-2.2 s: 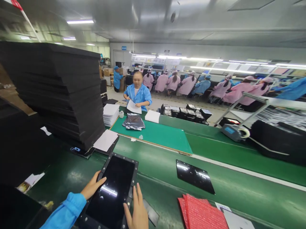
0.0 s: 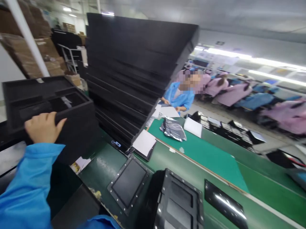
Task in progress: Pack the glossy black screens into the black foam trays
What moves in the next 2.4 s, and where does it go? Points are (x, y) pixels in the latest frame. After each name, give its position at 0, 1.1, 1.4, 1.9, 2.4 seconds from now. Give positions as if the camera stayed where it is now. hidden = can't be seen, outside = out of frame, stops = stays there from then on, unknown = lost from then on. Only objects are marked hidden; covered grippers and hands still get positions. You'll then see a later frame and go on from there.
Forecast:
glossy black screen: (225, 204) (206, 221) (200, 227) (178, 221) (169, 209)
black foam tray with cutouts: (180, 205) (180, 205) (180, 205) (180, 205) (175, 218)

